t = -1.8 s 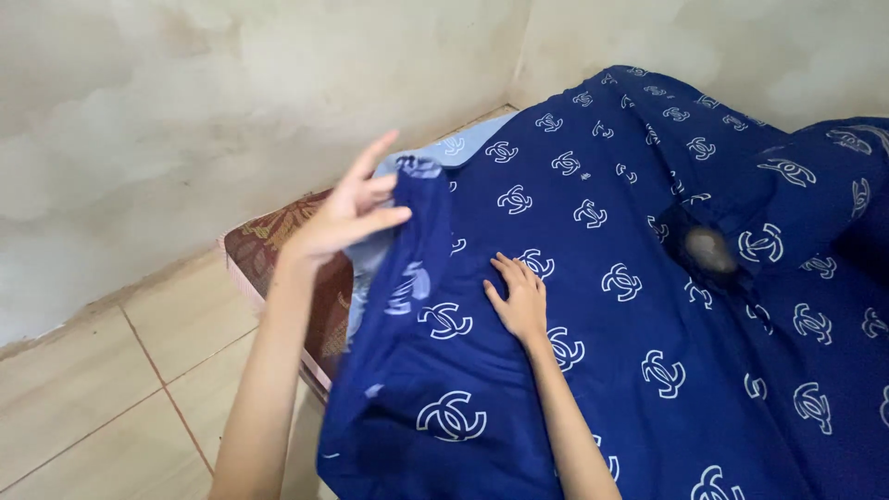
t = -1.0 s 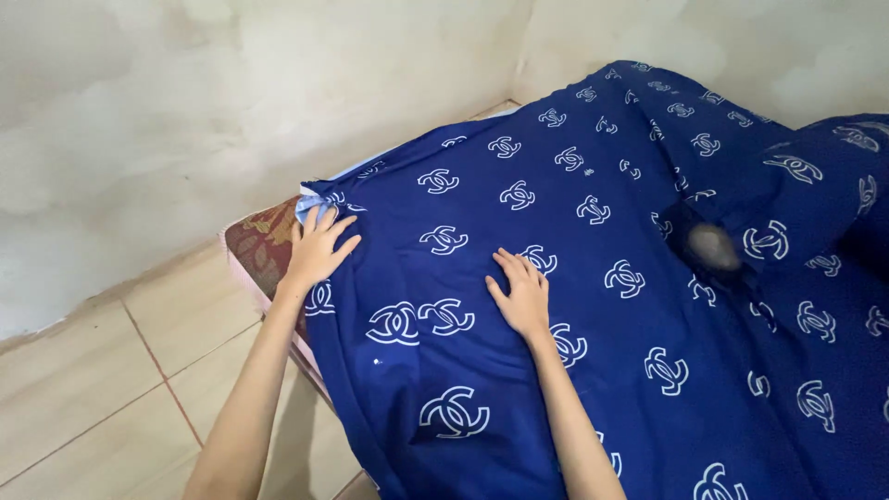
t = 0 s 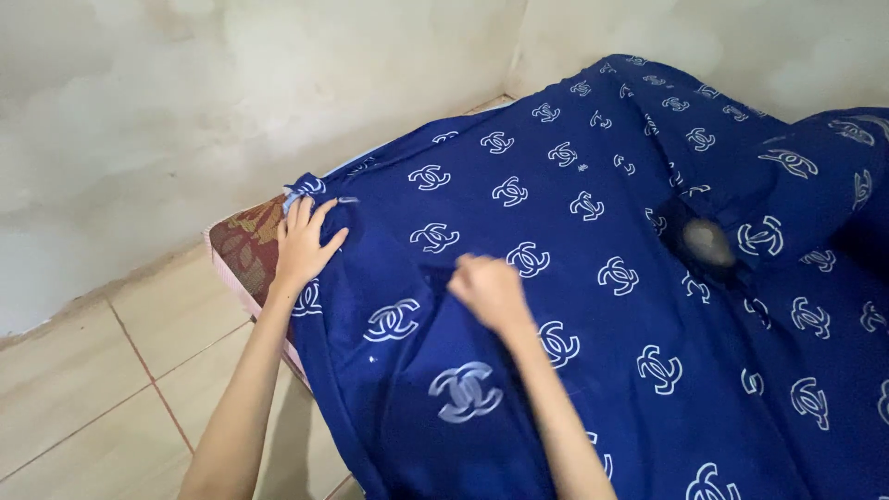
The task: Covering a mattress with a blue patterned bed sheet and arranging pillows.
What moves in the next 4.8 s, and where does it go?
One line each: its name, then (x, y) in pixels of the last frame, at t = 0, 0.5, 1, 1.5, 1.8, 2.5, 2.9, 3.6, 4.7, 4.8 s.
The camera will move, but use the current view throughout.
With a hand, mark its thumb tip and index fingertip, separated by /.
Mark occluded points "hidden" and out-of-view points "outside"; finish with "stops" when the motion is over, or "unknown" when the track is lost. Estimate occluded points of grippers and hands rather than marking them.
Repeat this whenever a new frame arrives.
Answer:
left hand: (346, 236)/(334, 206) (349, 234)/(331, 197) (347, 236)/(331, 198) (348, 235)/(331, 199) (350, 235)/(334, 198) (350, 235)/(334, 199) (347, 232)/(335, 201) (423, 288)/(444, 260) (281, 224)/(245, 208) (324, 227)/(294, 194)
right hand: (454, 278)/(468, 278) (549, 252)/(555, 259) (418, 282)/(426, 278) (430, 276)/(428, 255) (517, 272)/(527, 248) (414, 298)/(428, 272) (430, 291)/(435, 289) (441, 280)/(446, 266) (445, 284)/(445, 278) (444, 283)/(445, 276)

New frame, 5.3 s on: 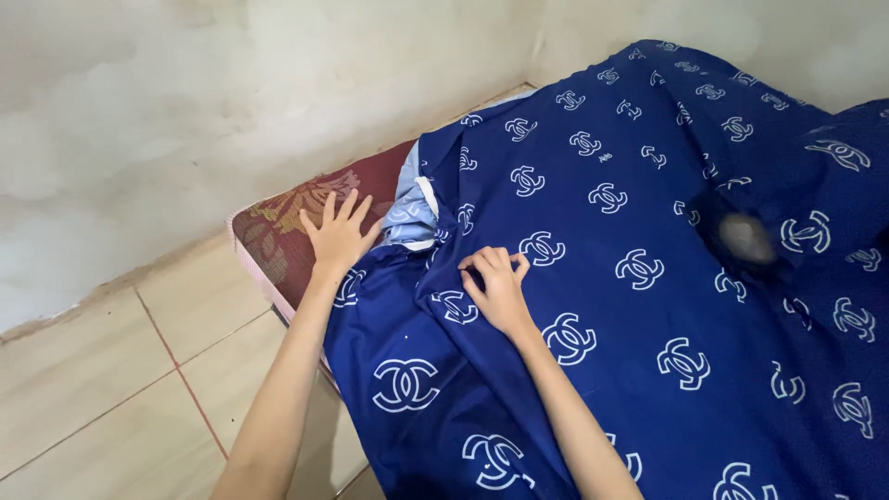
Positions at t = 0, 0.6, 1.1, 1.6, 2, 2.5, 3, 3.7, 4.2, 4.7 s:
left hand: (381, 226)/(367, 197) (301, 215)/(271, 195) (395, 243)/(391, 210) (394, 221)/(392, 184) (462, 274)/(464, 230) (461, 269)/(463, 229) (461, 270)/(464, 228) (464, 272)/(465, 230) (461, 270)/(465, 228) (475, 253)/(451, 214)
right hand: (463, 276)/(462, 270) (462, 277)/(462, 271) (465, 277)/(463, 271) (464, 277)/(462, 271) (468, 276)/(467, 265) (467, 278)/(467, 264) (474, 276)/(474, 264) (567, 262)/(588, 240) stops

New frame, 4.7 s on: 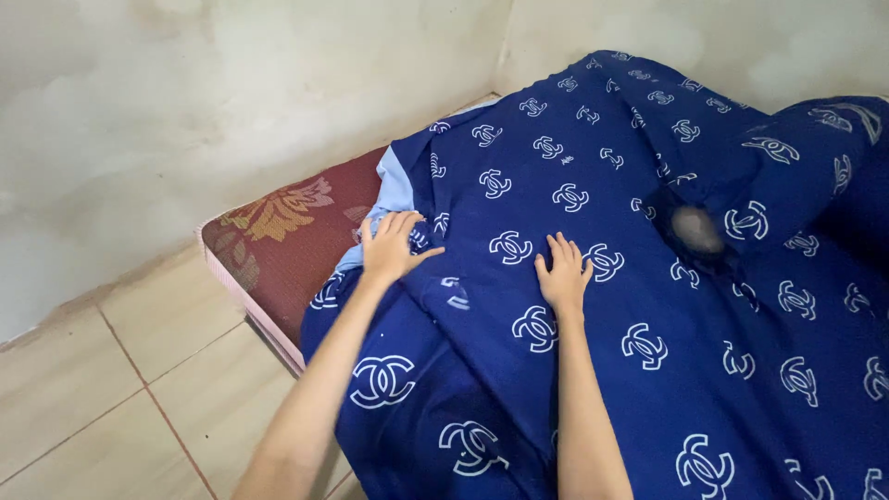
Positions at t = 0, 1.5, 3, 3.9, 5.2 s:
left hand: (444, 253)/(419, 217) (455, 240)/(432, 215) (454, 228)/(433, 177) (325, 197)/(348, 185) (468, 254)/(453, 222)
right hand: (538, 257)/(550, 237) (526, 254)/(530, 244) stops

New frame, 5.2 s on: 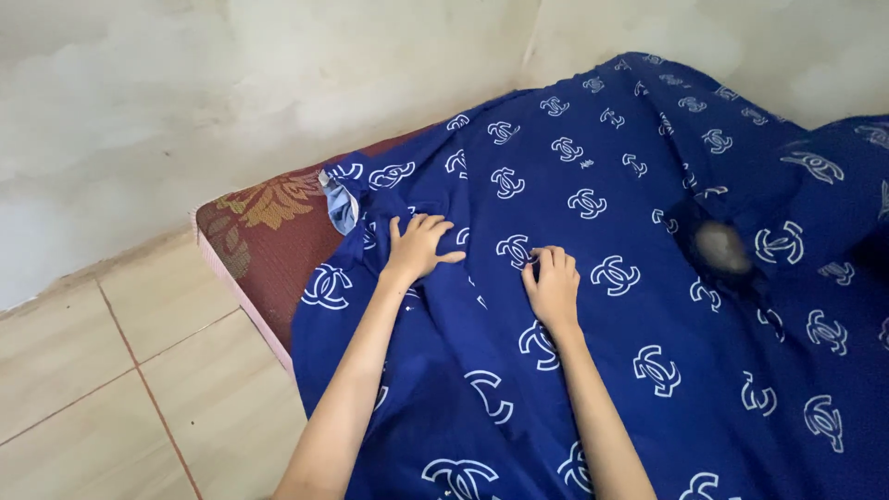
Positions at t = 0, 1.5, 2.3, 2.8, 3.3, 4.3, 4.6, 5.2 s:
left hand: (463, 260)/(450, 224) (504, 256)/(501, 244) (458, 222)/(461, 213) (455, 213)/(461, 195) (442, 216)/(445, 206) (424, 213)/(421, 212) (386, 220)/(346, 191) (471, 225)/(474, 195)
right hand: (527, 266)/(533, 254) (527, 265)/(534, 252) (526, 266)/(533, 253) (524, 268)/(532, 253) (444, 304)/(441, 275) (445, 306)/(434, 280) (449, 308)/(433, 281) (441, 311)/(440, 283)

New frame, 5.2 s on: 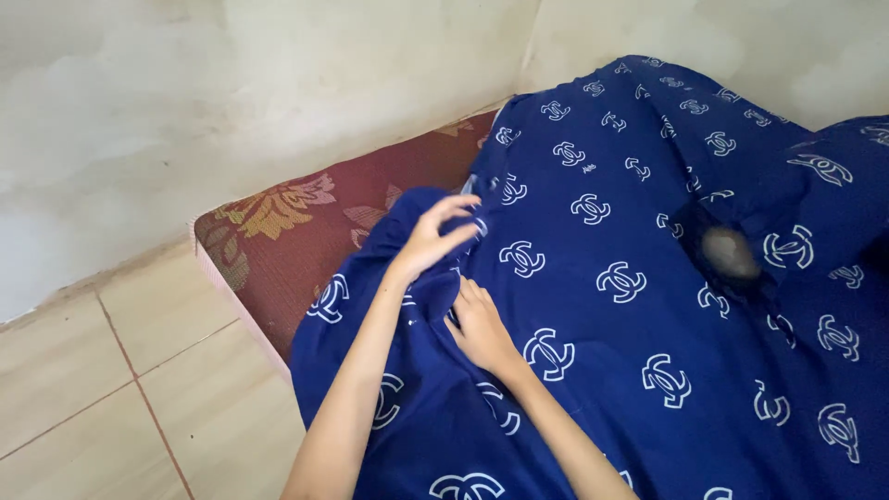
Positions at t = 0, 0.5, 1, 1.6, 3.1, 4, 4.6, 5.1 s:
left hand: (474, 231)/(476, 200) (438, 222)/(435, 206) (424, 212)/(414, 200) (439, 234)/(429, 215) (440, 231)/(431, 216) (442, 226)/(438, 214) stops
right hand: (444, 319)/(443, 290) (459, 293)/(453, 283) (531, 271)/(534, 268) (518, 269)/(532, 275) (538, 264)/(544, 263) (466, 289)/(464, 269) (470, 283)/(470, 270) (532, 261)/(538, 262)

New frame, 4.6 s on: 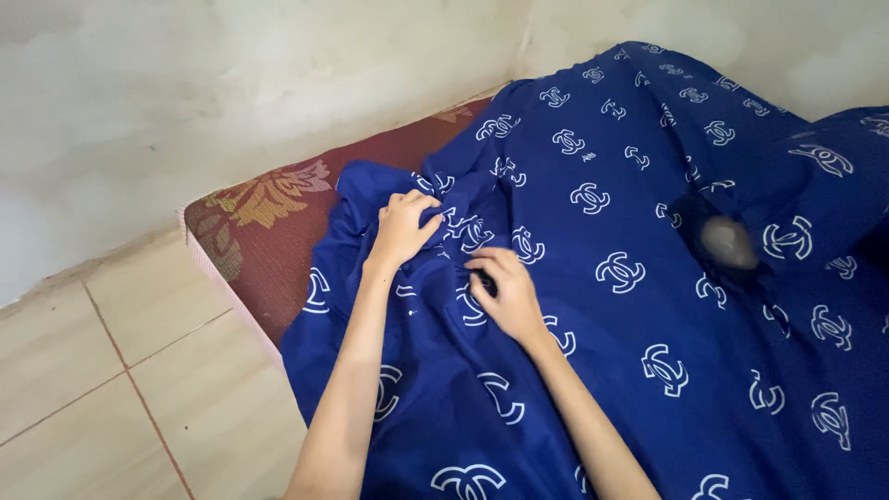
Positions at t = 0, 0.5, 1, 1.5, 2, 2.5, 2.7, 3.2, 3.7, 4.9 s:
blue patterned bed sheet: (597, 287) (604, 289) (606, 284) (622, 289) (625, 289) (618, 288) (615, 288) (622, 287) (623, 286) (594, 283)
left hand: (442, 220)/(438, 208) (440, 219)/(437, 207) (393, 197)/(322, 169) (505, 281)/(517, 219) (509, 359)/(536, 319) (435, 182)/(424, 181) (356, 188)/(350, 175) (523, 257)/(530, 232) (516, 309)/(528, 279) (369, 176)/(314, 173)
right hand: (471, 279)/(471, 265) (533, 255)/(539, 257) (619, 253)/(617, 257) (616, 253)/(608, 255) (626, 257)/(615, 262) (638, 255)/(619, 263) (633, 255)/(619, 263) (625, 254)/(614, 262) (621, 253)/(612, 261) (615, 253)/(605, 260)

